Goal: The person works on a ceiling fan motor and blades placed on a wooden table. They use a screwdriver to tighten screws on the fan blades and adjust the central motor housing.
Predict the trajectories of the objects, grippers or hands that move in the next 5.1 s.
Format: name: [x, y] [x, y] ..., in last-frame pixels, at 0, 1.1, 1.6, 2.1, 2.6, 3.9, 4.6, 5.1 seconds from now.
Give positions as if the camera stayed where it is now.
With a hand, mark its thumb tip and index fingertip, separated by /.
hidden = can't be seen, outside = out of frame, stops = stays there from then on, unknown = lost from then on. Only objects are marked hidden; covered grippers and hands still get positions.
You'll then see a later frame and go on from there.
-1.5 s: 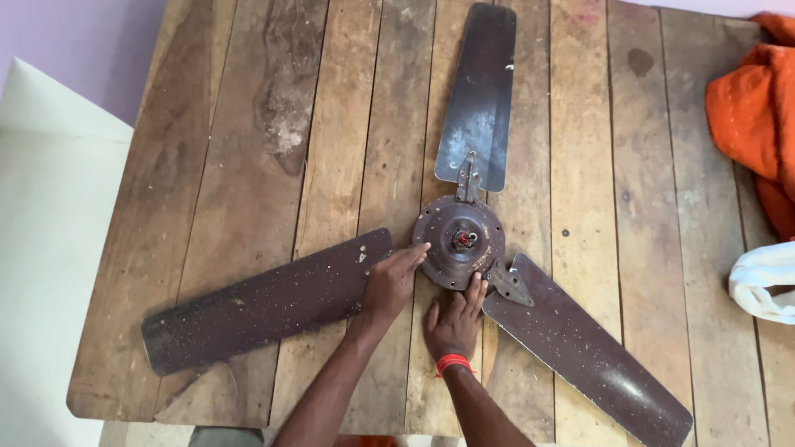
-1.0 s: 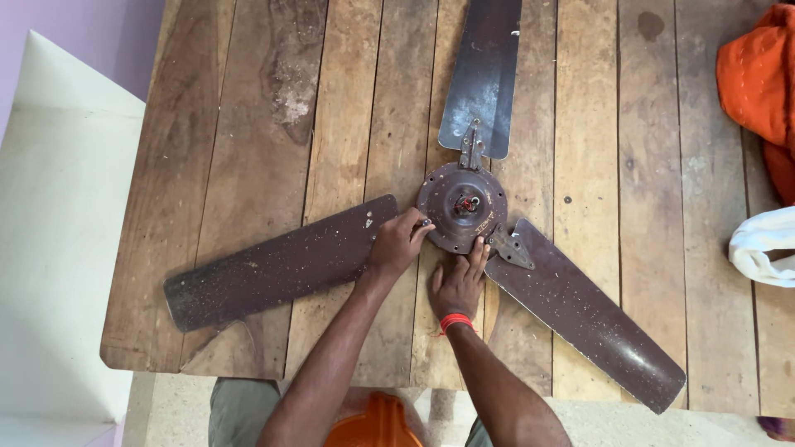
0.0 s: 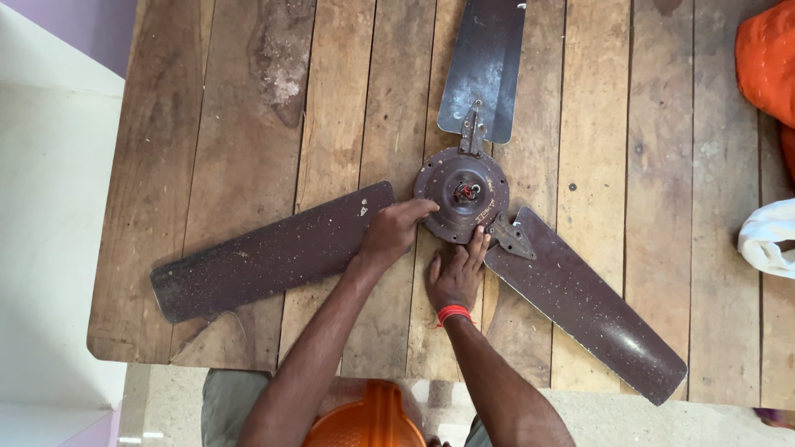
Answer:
small screwdriver: hidden [409, 222] [403, 223] [403, 226] [413, 237] [396, 209] [397, 214] [402, 209]
left hand: [422, 212]/[435, 204] [426, 216]/[426, 196] [425, 211]/[426, 200] [424, 212]/[421, 201] [435, 224]/[432, 215] [415, 198]/[413, 185] [411, 199]/[420, 186] [406, 202]/[420, 186]

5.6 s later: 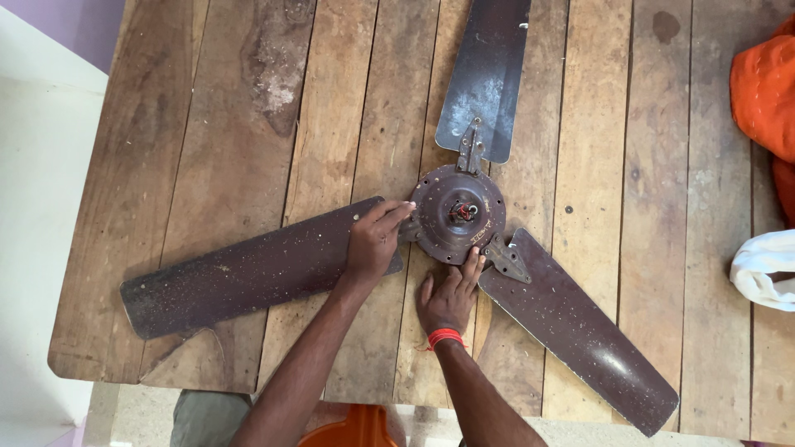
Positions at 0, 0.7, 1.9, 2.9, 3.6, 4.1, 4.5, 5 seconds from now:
small screwdriver: [395, 223] [392, 223] [404, 224] [397, 223] [442, 149] [445, 153] [451, 152] [455, 150]
left hand: [398, 218]/[411, 203] [411, 211]/[411, 201] [415, 216]/[420, 201] [411, 212]/[416, 196] [458, 148]/[460, 132] [460, 149]/[463, 136] [464, 149]/[468, 136] [470, 150]/[468, 144]

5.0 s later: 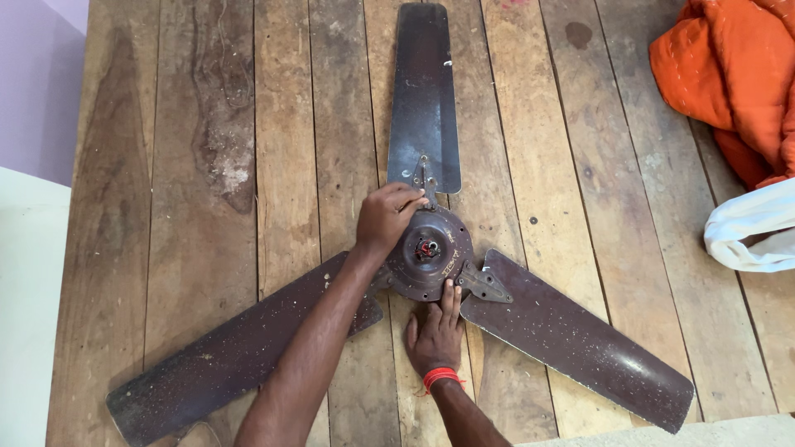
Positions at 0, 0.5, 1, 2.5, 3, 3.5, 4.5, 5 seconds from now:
small screwdriver: [411, 202] [417, 195] [416, 204] [406, 201] [420, 303] [430, 305] [430, 314] [429, 318]
left hand: [425, 200]/[422, 194] [427, 196]/[429, 187] [433, 202]/[431, 193] [401, 194]/[402, 185] [424, 307]/[422, 300] [423, 320]/[428, 309] [427, 317]/[435, 306] [421, 274]/[374, 217]
right hand: [413, 318]/[432, 299] [412, 318]/[432, 299] [413, 319]/[432, 300] [417, 319]/[435, 302] [418, 318]/[434, 301] [419, 320]/[435, 301] [421, 320]/[431, 301] [427, 320]/[433, 326]

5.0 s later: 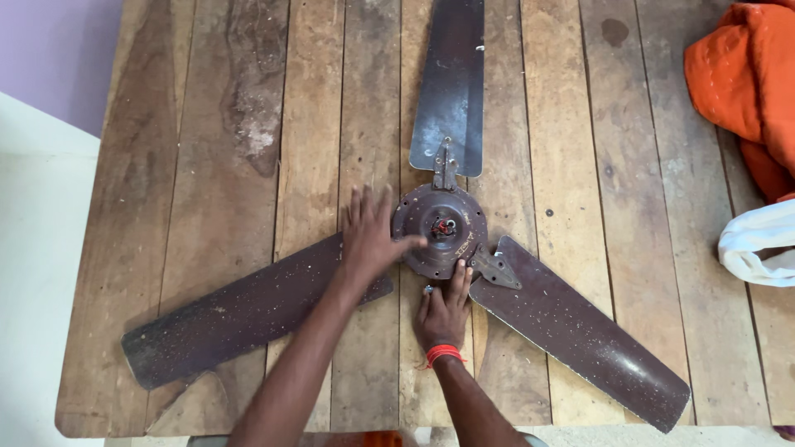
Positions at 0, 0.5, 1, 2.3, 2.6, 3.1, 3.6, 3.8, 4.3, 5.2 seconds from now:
small screwdriver: [429, 289] [429, 289] [429, 289] [430, 289] [432, 296] [458, 294] [533, 241] [551, 237] [532, 219] [476, 182]
left hand: [426, 245]/[385, 186] [417, 215]/[369, 162] [414, 215]/[370, 165] [416, 215]/[371, 166] [417, 214]/[371, 166] [413, 220]/[372, 170] [412, 220]/[371, 172] [416, 217]/[374, 171] stops
right hand: [427, 291]/[431, 297] [428, 290]/[433, 295] [428, 291]/[434, 294] [428, 292]/[433, 293] [432, 296]/[434, 297] [452, 299]/[447, 289] [536, 232]/[533, 229] [560, 226]/[550, 230] [532, 216]/[530, 211] [476, 179]/[489, 164]

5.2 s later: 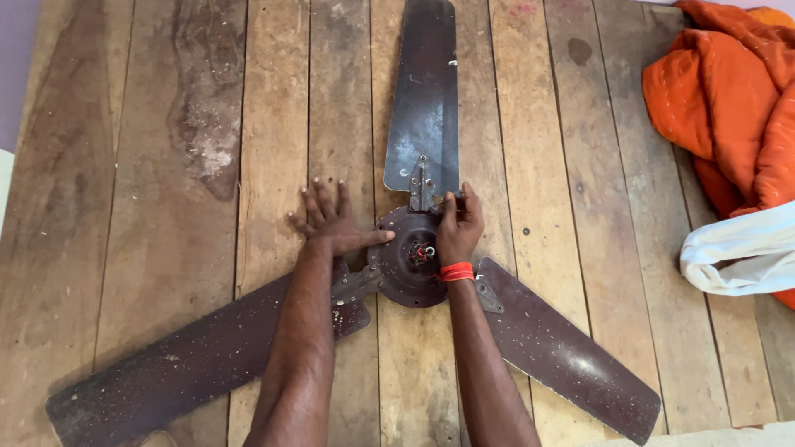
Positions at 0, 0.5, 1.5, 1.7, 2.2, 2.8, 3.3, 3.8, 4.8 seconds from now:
right hand: [449, 196]/[462, 180] [443, 197]/[451, 184] [446, 196]/[448, 186] [443, 197]/[452, 189] [441, 196]/[436, 195] [444, 194]/[438, 191] [439, 197]/[448, 207] [442, 196]/[444, 183] [457, 196]/[462, 184]

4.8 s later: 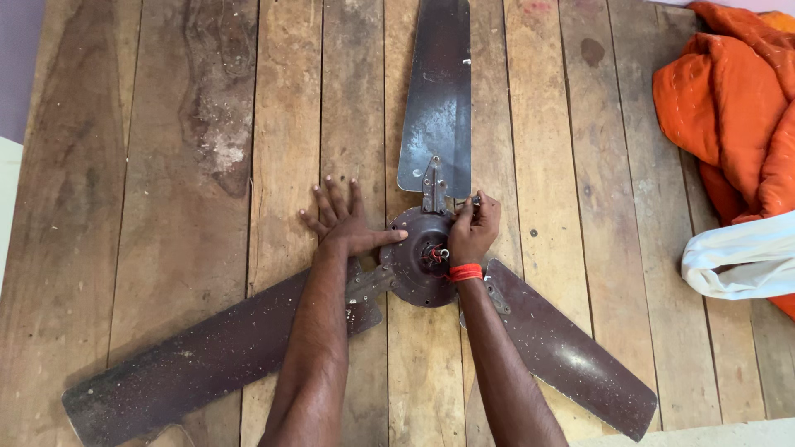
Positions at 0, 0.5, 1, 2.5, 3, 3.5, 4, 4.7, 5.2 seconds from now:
right hand: [469, 201]/[474, 189] [461, 200]/[466, 193] [450, 201]/[465, 188] [452, 200]/[463, 190] [452, 200]/[461, 196] [451, 202]/[449, 203] [464, 200]/[453, 196] [459, 200]/[455, 195] [457, 202]/[454, 196]

